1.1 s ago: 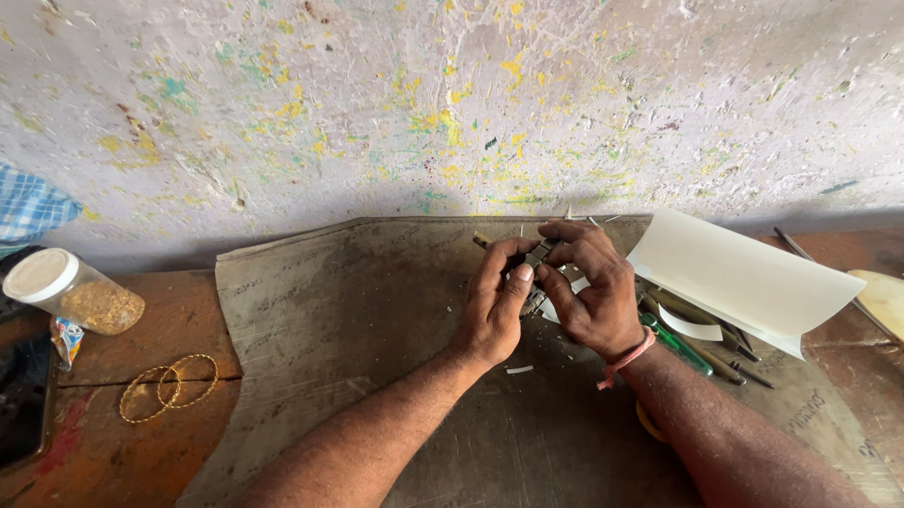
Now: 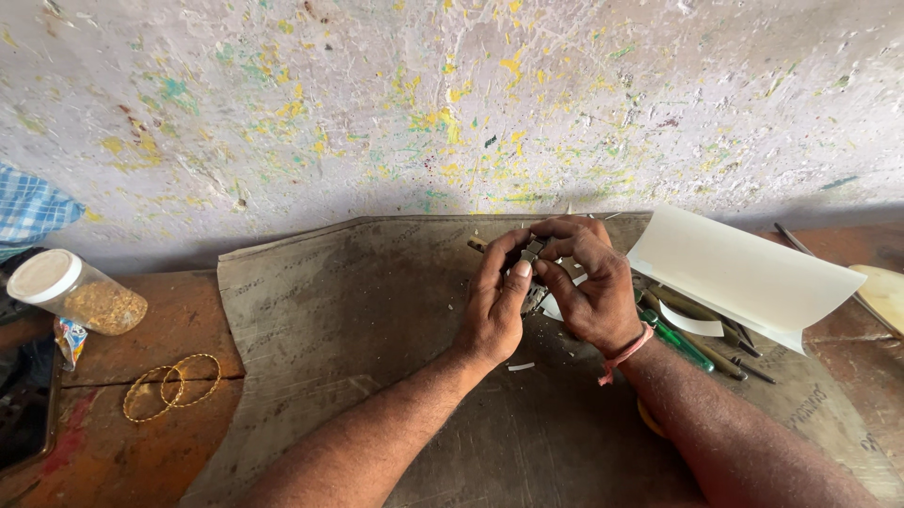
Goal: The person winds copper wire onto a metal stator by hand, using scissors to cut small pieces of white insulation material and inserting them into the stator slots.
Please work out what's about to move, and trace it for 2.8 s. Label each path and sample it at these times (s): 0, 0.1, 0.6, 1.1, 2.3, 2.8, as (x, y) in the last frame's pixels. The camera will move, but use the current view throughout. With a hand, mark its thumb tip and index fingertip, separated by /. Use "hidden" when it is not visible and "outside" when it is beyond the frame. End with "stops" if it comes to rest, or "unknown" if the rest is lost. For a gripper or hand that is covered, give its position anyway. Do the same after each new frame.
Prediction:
left hand: (523, 264)/(528, 233) (524, 264)/(527, 233) (521, 266)/(526, 235) (530, 268)/(531, 241) (524, 264)/(525, 259) (524, 260)/(518, 266)

